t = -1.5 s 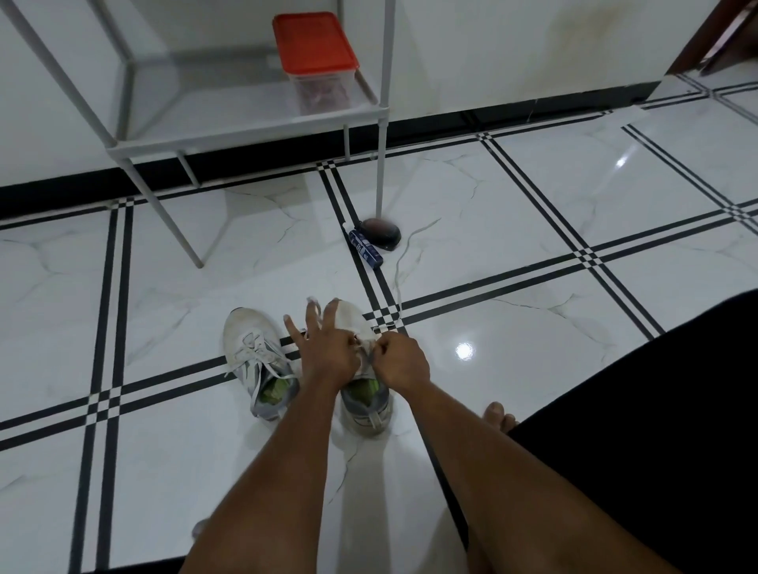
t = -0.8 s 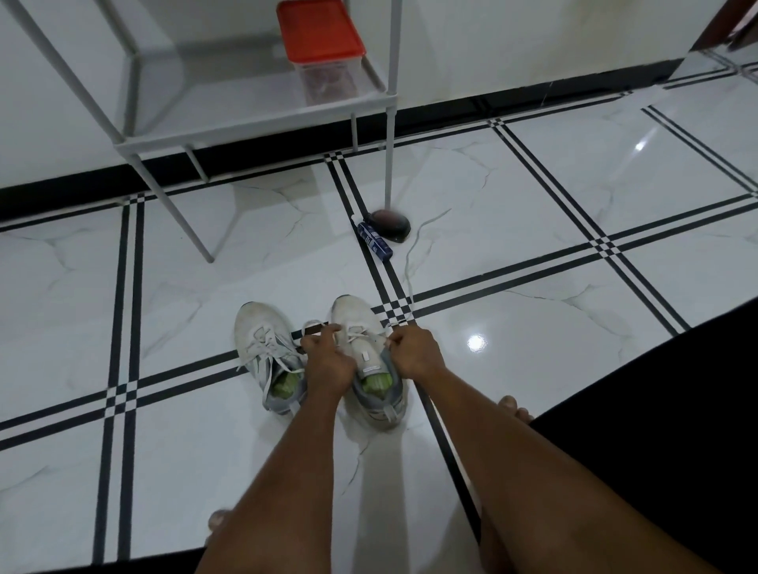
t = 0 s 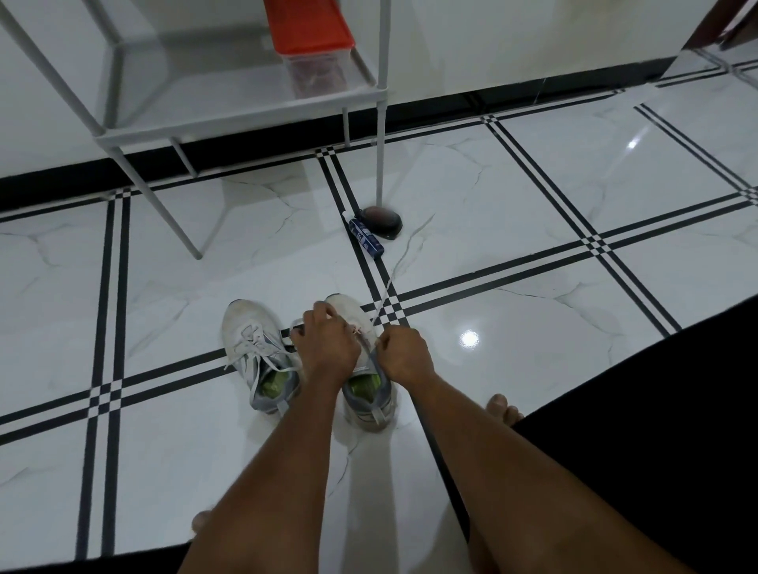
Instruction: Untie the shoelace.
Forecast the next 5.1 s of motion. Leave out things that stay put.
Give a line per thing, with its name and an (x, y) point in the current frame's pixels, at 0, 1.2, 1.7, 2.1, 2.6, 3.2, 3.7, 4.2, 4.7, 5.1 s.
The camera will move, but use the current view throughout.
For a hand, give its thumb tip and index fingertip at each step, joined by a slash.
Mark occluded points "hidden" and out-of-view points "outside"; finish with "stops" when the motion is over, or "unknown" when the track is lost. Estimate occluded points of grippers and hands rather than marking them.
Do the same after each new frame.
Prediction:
white sneaker with green insole: (365, 365) (360, 361) (360, 361) (352, 365) (354, 367) (353, 366) (354, 368) (356, 364) (354, 357) (351, 357)
white shoelace: (360, 334) (341, 329) (345, 333) (336, 336) (335, 340) (340, 334) (336, 345) (361, 315) (351, 328) (314, 323)
left hand: (344, 326)/(336, 326) (299, 301)/(295, 306) (339, 347)/(334, 351) (326, 351)/(330, 361) (331, 352)/(332, 359) (325, 355)/(329, 355) (330, 352)/(329, 356) (307, 335)/(326, 355) (335, 339)/(339, 338) (240, 290)/(239, 280)
right hand: (385, 340)/(385, 350) (383, 342)/(384, 349) (379, 345)/(380, 333) (346, 345)/(350, 338) (348, 348)/(344, 347) (348, 332)/(344, 336) (344, 350)/(343, 346) (369, 303)/(402, 297) (346, 368)/(369, 338) (351, 368)/(367, 350)

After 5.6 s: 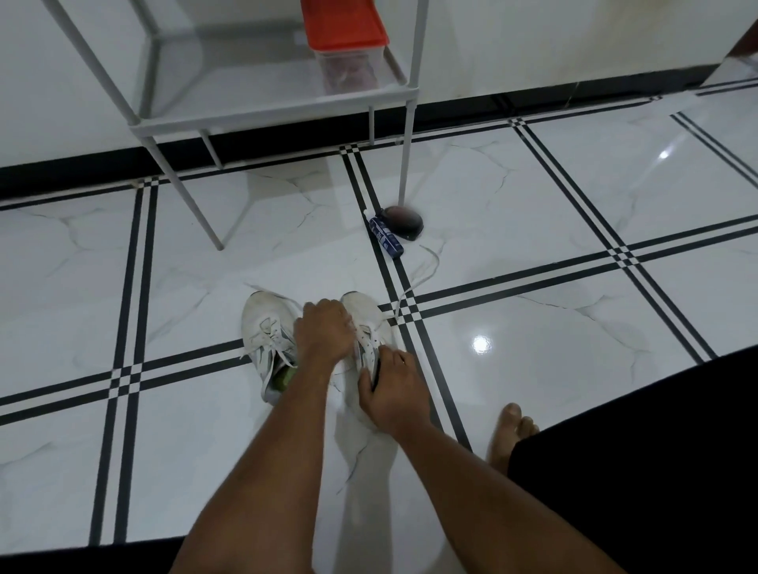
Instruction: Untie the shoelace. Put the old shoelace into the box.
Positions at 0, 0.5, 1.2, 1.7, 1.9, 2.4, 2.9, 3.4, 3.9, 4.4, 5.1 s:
white shoelace: (361, 328) (360, 330) (325, 319) (352, 321) (334, 317) (319, 315) (338, 316) (319, 314) (334, 331) (334, 281) (449, 287)
left hand: (341, 315)/(343, 318) (359, 333)/(355, 331) (288, 281)/(293, 291) (342, 312)/(341, 316) (313, 302)/(323, 307) (350, 329)/(347, 331) (331, 316)/(331, 309) (324, 352)/(327, 326) (344, 324)/(343, 316) (331, 278)/(329, 276) (449, 291)/(435, 287)
right hand: (365, 368)/(380, 354) (362, 367)/(376, 362) (365, 371)/(380, 361) (365, 370)/(380, 358) (367, 372)/(381, 355) (370, 367)/(381, 356) (372, 366)/(384, 356) (371, 366)/(383, 355) (352, 360)/(379, 322) (415, 259)/(408, 273) (464, 281)/(466, 277)

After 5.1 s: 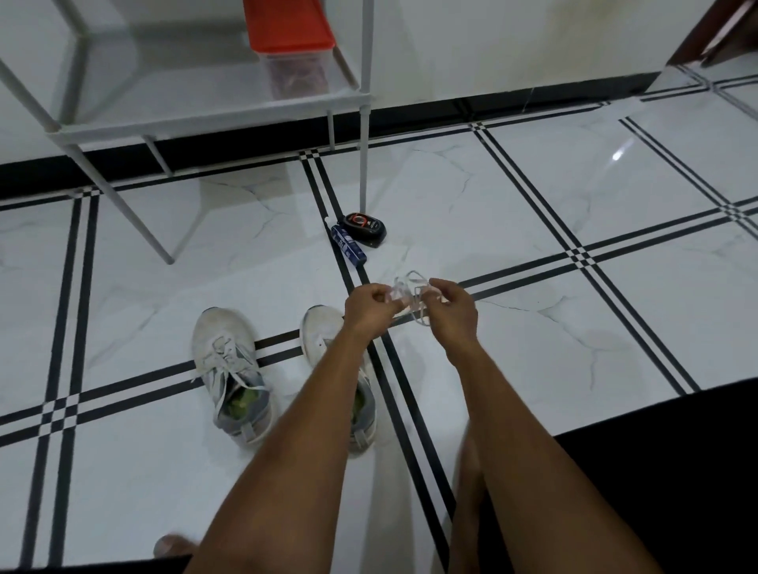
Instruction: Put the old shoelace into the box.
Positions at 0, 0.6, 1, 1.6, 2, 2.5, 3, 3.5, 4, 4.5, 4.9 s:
white sneaker with green insole: (332, 355) (324, 385) (303, 391) stops
white sneaker with green insole: (232, 375) (232, 375) (177, 411) (157, 434) (170, 426) (150, 433) (160, 420) (171, 425) stops
white shoelace: (412, 296) (405, 315) stops
white shoelace: (227, 362) (227, 362) (227, 362) (199, 372) (230, 390) (205, 367) (208, 365) (226, 370) (219, 374) (220, 370) (186, 365)
left hand: (410, 301)/(396, 297) (302, 362)/(314, 356) (224, 398)/(222, 391) (151, 334)/(155, 340) (222, 380)/(220, 390) (176, 354)/(179, 366) (194, 373)/(187, 368) (223, 384)/(225, 374) (208, 374)/(208, 388) (214, 361)/(201, 395) (141, 330)/(151, 333)
right hand: (425, 290)/(427, 285) (319, 375)/(335, 375) (238, 404)/(258, 375) (216, 440)/(242, 395) (212, 445)/(235, 406) (220, 435)/(244, 374) (223, 432)/(243, 377) (224, 445)/(240, 411) (219, 444)/(241, 415) (218, 446)/(243, 413) (219, 447)/(243, 409)

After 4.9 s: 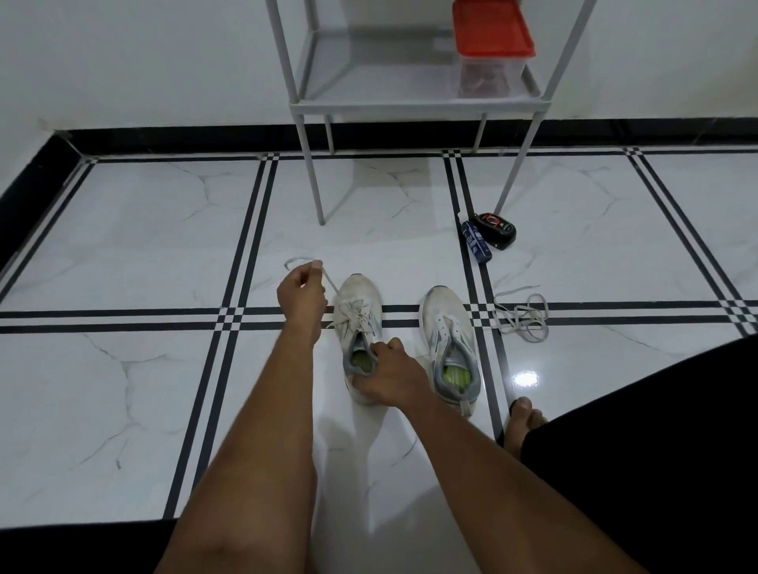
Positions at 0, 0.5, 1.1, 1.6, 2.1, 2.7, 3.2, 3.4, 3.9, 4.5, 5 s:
white shoelace: (340, 304) (344, 308) (355, 323) (351, 335) (379, 300) (363, 332) (361, 330) stops
left hand: (318, 267)/(323, 271) (328, 276)/(323, 287) (344, 342)/(345, 344) (358, 358)/(349, 347) (357, 355)/(349, 344) (345, 339)/(338, 339) (361, 340)/(348, 337) (352, 342)/(352, 337) (343, 347)/(342, 340) stops
right hand: (352, 376)/(369, 355) (348, 377)/(368, 356) (358, 332)/(364, 321) (352, 334)/(354, 324) (405, 205)/(396, 217) (379, 333)/(385, 314) (369, 342)/(370, 323) (366, 340)/(365, 330) (355, 335)/(355, 325) stops

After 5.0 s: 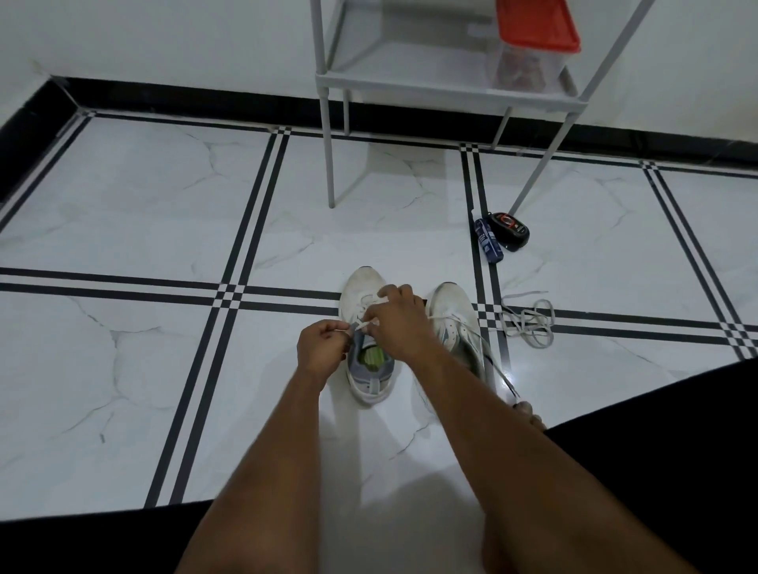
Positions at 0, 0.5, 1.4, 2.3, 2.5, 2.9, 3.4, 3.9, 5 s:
white shoelace: (364, 320) (377, 310) (380, 312) (331, 321) (370, 313) (370, 313) (379, 312) (383, 312) (336, 309)
left hand: (347, 339)/(349, 332) (350, 335)/(353, 324) (373, 313)/(372, 312) (261, 303)/(252, 304) (341, 302)/(314, 291) (341, 333)/(341, 321) (366, 312)/(357, 317) (381, 331)/(378, 332) (268, 280)/(267, 287)
right hand: (365, 329)/(365, 319) (383, 292)/(428, 273) (395, 329)/(391, 331) (398, 328)/(399, 336) (392, 326)/(392, 329) (390, 324)/(389, 342) (391, 325)/(394, 346) (390, 323)/(392, 345) (397, 325)/(406, 348)

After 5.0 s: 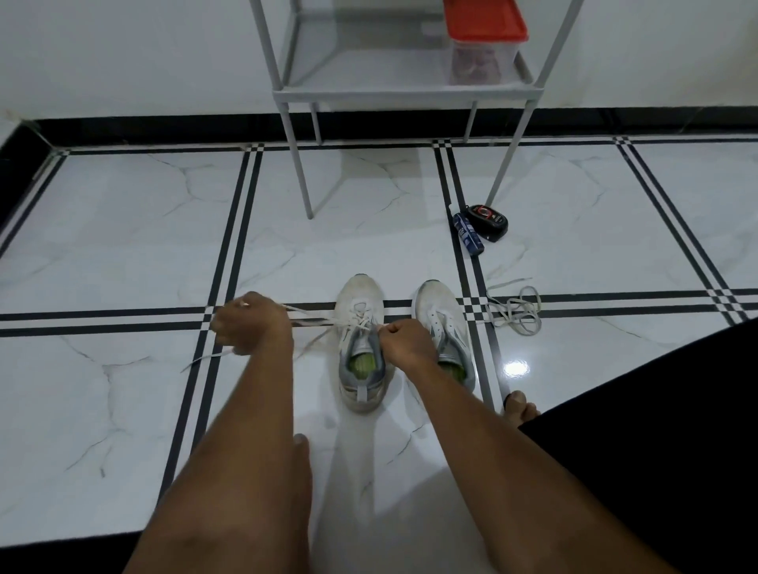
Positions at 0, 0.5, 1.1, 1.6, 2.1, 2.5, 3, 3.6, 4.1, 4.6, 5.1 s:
white shoelace: (320, 320) (356, 316) (357, 320) (360, 323) (358, 326) (378, 314) (355, 321) stops
left hand: (247, 299)/(248, 305) (333, 301)/(336, 303) (340, 331)/(340, 341) (339, 341)/(339, 346) (340, 341)/(339, 348) (338, 345)/(338, 350) (337, 345)/(338, 349) (336, 346)/(338, 347) stops
right hand: (381, 328)/(392, 350) (381, 332)/(391, 352) (372, 341)/(364, 321) (368, 331)/(372, 311) (363, 314)/(365, 294) (406, 277)/(419, 276) (358, 309)/(349, 306) (376, 335)/(368, 308) (368, 321)/(373, 300) (353, 329)/(357, 309) (350, 327)/(356, 298)

